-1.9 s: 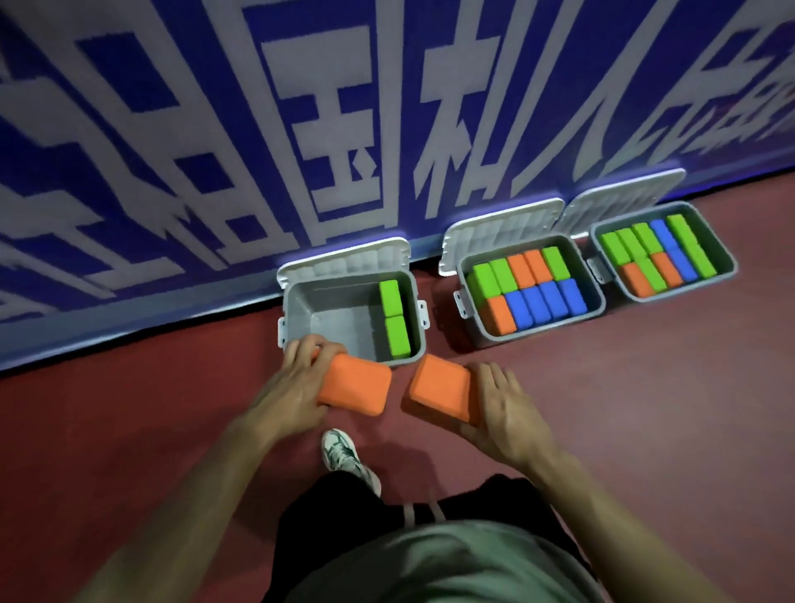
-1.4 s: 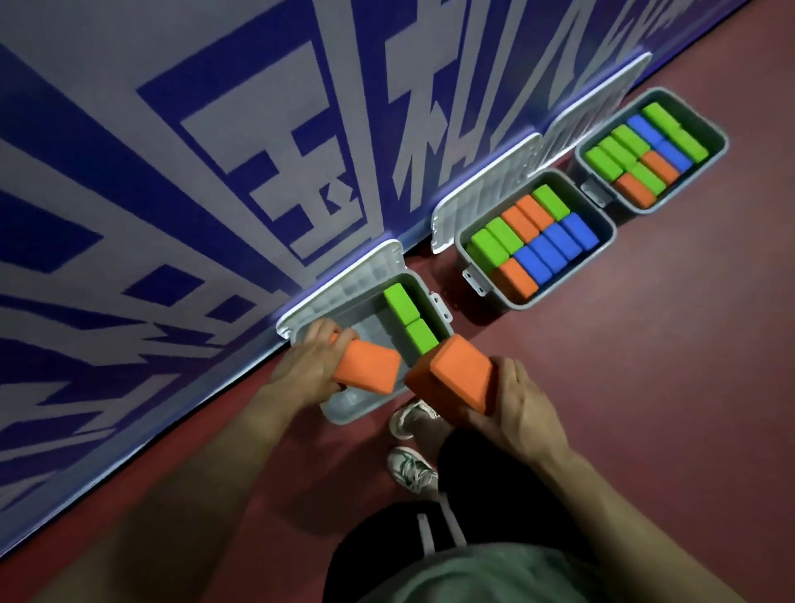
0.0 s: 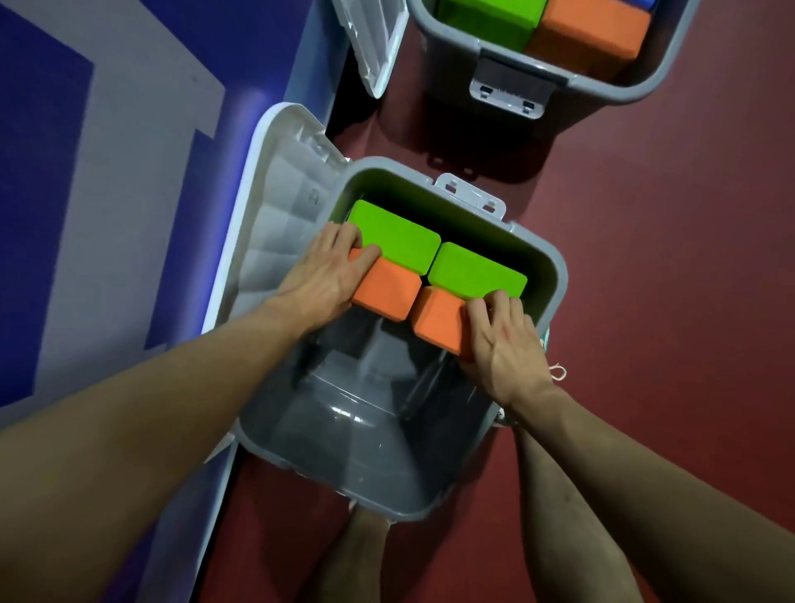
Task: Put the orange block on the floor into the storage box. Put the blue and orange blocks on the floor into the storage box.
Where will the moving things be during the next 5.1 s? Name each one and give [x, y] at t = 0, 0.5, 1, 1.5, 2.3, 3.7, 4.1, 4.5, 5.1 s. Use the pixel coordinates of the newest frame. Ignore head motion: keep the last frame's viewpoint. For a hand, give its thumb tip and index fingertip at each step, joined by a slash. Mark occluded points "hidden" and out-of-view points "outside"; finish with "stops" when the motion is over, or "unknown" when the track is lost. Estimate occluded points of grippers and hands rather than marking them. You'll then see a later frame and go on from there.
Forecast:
orange foam block: [383, 286] [387, 289] [376, 278] [379, 280] [395, 307] stops
orange foam block: [445, 320] [443, 319] [442, 311] [454, 342] stops
left hand: [344, 289]/[368, 251] [345, 300]/[378, 252] [378, 310]/[368, 260] [420, 275]/[408, 251] unknown
right hand: [469, 357]/[478, 318] [466, 343]/[472, 318] [466, 332]/[468, 298] [483, 277]/[494, 273] unknown

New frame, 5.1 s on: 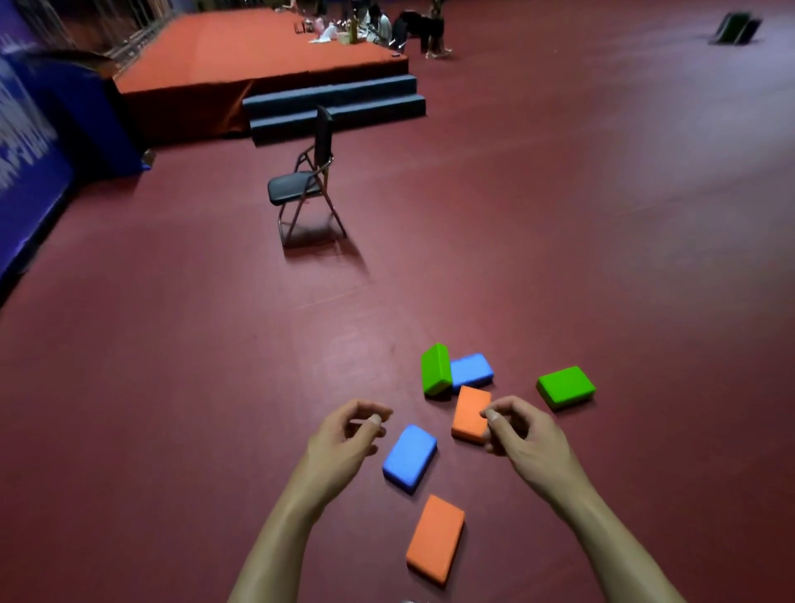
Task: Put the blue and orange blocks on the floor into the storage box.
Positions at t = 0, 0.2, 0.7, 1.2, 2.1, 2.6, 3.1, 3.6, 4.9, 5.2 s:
blue foam block: [410, 456] [410, 456] [410, 456] [410, 449] [380, 436] outside outside hidden hidden hidden
orange foam block: [471, 414] [471, 414] [471, 414] [469, 408] [437, 403] [273, 510] outside hidden hidden hidden
left hand: [373, 418]/[388, 416] [402, 356]/[416, 353] [390, 388]/[399, 381] [414, 445]/[401, 475] [388, 437]/[363, 450] outside outside unknown
right hand: [493, 417]/[486, 423] [500, 376]/[495, 380] [467, 365]/[465, 369] [468, 410]/[487, 426] [441, 398]/[448, 379] [298, 506]/[245, 496] outside unknown

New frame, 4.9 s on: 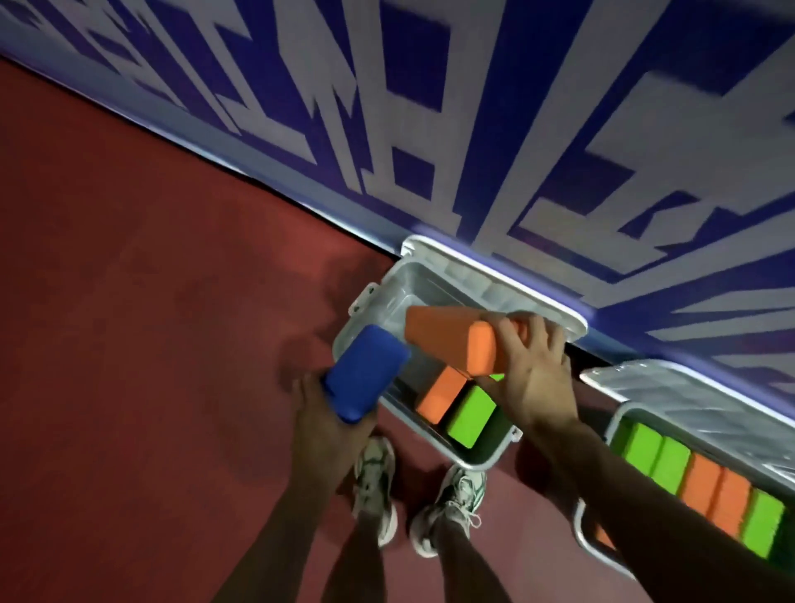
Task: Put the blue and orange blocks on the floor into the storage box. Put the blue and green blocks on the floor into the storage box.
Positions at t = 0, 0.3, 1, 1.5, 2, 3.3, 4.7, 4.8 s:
blue foam block: [365, 372] [403, 356] [427, 373] [431, 368] [427, 367] [438, 387] hidden hidden
left hand: [383, 409]/[339, 377] [409, 383]/[381, 360] [425, 389]/[409, 368] [430, 398]/[415, 355] [424, 397]/[412, 360] [430, 398]/[420, 369] unknown
right hand: [474, 377]/[488, 318] [455, 348]/[450, 308] [457, 343]/[436, 332] [457, 336]/[440, 323] [452, 331]/[436, 326] [456, 364]/[450, 339] unknown

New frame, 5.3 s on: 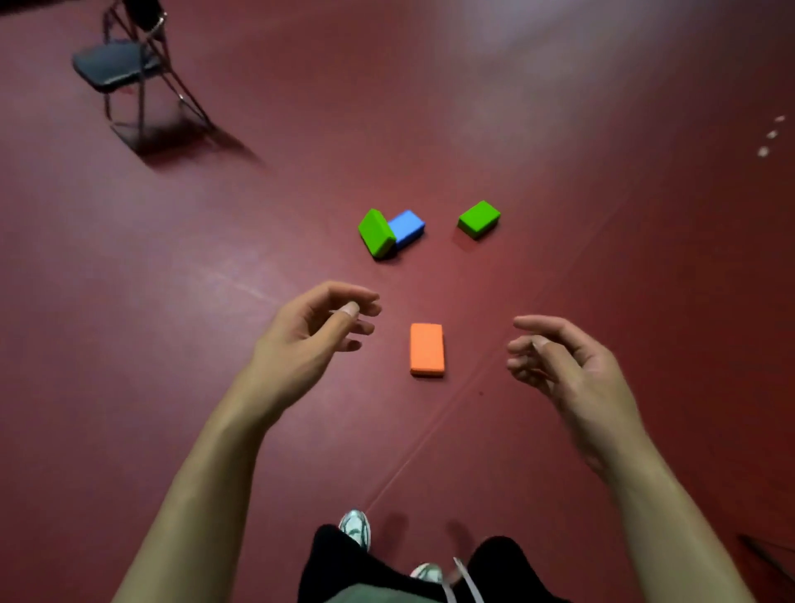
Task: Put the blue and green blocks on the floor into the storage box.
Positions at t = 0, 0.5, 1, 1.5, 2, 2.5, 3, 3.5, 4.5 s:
blue foam block: [405, 228] [405, 228] [405, 228] [405, 228] [405, 228] [405, 228] [406, 232] [419, 205] [480, 108]
green foam block: [478, 218] [478, 218] [478, 218] [478, 218] [478, 218] [477, 218] [485, 231] [461, 192] [497, 44]
left hand: [348, 308]/[371, 302] [605, 167]/[618, 168] [561, 118]/[568, 118] [539, 60]/[547, 59] [470, 137]/[467, 138] [431, 217]/[434, 219] [420, 224]/[420, 224] [424, 197]/[421, 191] [513, 85]/[483, 79]
right hand: [537, 342]/[517, 329] [701, 213]/[692, 200] [642, 135]/[632, 127] [595, 90]/[587, 85] [504, 150]/[500, 147] [479, 213]/[468, 208] [480, 224]/[468, 220] [464, 189]/[456, 180] [510, 47]/[488, 21]

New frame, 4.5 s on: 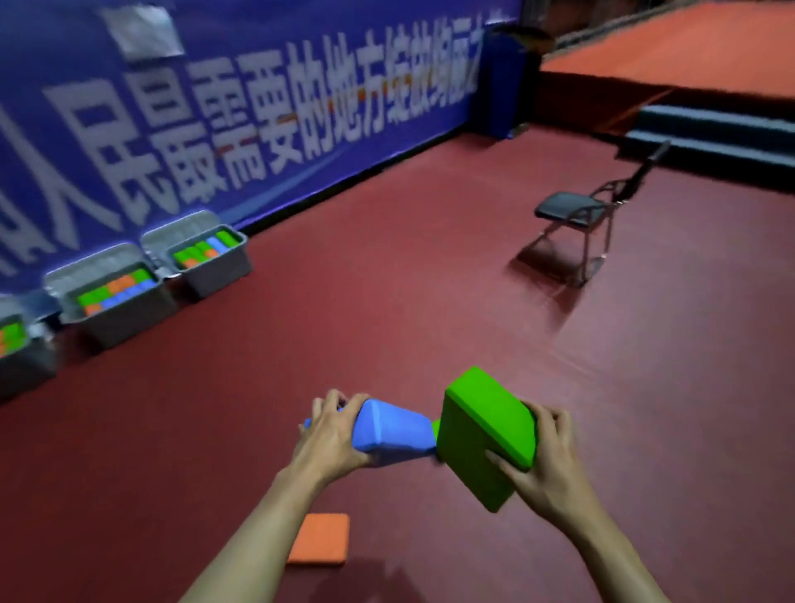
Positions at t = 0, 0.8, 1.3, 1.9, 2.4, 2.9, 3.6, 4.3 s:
blue foam block: [383, 433] outside outside outside outside outside outside outside
green foam block: [484, 435] outside outside outside outside outside outside outside
left hand: [381, 460]/[372, 401] outside outside outside outside outside outside outside
right hand: [491, 463]/[516, 406] outside outside outside outside outside outside outside

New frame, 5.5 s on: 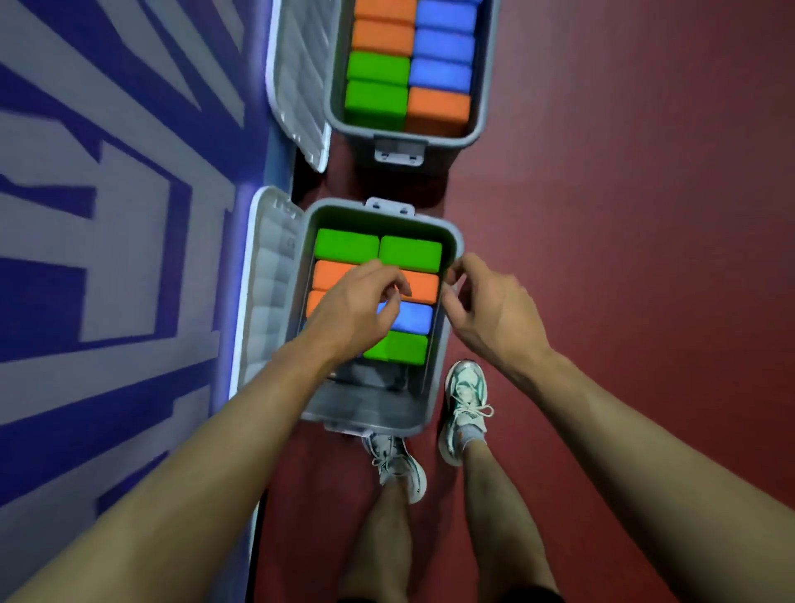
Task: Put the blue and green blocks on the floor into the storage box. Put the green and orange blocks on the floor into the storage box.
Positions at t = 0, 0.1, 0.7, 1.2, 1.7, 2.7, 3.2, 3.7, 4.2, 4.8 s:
left hand: [392, 295]/[404, 293] [433, 273]/[453, 272] unknown
right hand: [445, 288]/[454, 281] [526, 254]/[537, 246] unknown

